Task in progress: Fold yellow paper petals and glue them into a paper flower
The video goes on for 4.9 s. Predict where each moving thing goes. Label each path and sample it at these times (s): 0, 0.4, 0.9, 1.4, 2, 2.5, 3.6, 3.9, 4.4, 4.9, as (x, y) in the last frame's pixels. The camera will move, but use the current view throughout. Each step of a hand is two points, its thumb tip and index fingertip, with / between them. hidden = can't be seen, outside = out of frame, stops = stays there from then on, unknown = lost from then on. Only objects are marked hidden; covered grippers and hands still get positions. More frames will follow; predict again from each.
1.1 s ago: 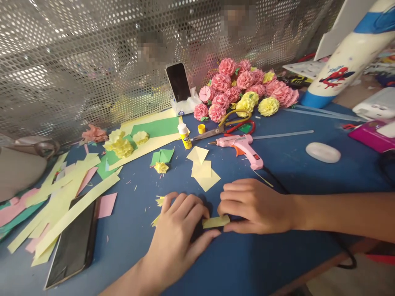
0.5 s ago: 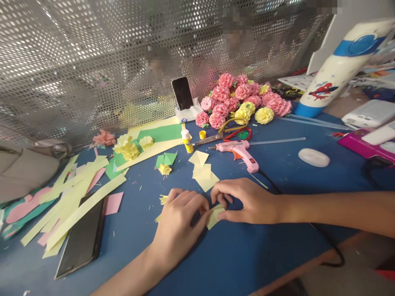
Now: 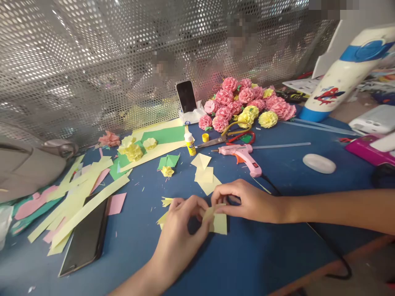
small yellow paper square: (216, 221) (218, 223) (219, 221) (216, 226) (215, 226) (215, 227) (212, 231) (213, 236) (214, 230) (210, 222)
left hand: (206, 216)/(208, 216) (207, 218)/(212, 222) (209, 230)/(218, 226) (200, 219)/(211, 217) (202, 230)/(214, 227) (202, 232)/(213, 231) (207, 261)/(220, 238) (202, 262)/(221, 235) (208, 258)/(219, 242) (202, 250)/(215, 236)
right hand: (216, 211)/(215, 210) (220, 211)/(223, 213) (226, 207)/(220, 216) (222, 215)/(227, 216) (226, 221)/(219, 225) (225, 223)/(218, 226) (228, 236)/(214, 224) (210, 239)/(200, 227) (243, 232)/(229, 221) (214, 236)/(221, 218)

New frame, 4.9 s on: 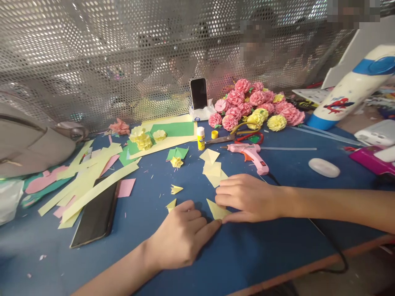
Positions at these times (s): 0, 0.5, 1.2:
small yellow paper square: (218, 210) (227, 218) (233, 224)
left hand: (212, 233)/(223, 223) (208, 225)/(224, 221) (214, 239)/(229, 231)
right hand: (221, 223)/(228, 209) (231, 215)/(245, 216) (244, 221)/(234, 224)

